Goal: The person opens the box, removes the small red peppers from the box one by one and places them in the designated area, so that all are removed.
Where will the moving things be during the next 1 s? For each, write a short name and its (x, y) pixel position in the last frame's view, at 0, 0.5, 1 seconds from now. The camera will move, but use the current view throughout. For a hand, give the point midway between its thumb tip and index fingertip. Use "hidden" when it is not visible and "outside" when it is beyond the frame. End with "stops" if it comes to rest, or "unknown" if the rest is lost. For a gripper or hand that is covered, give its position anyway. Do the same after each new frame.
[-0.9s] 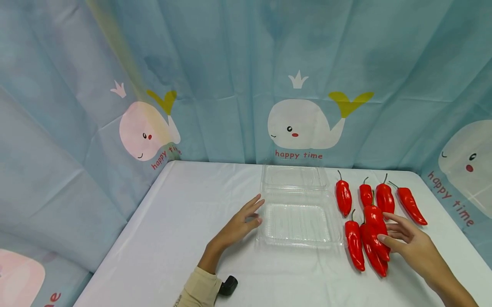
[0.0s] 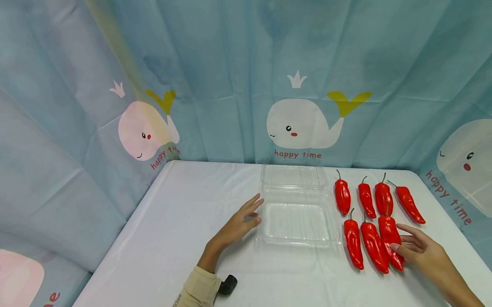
right hand: (392, 237) (396, 242) (398, 246)

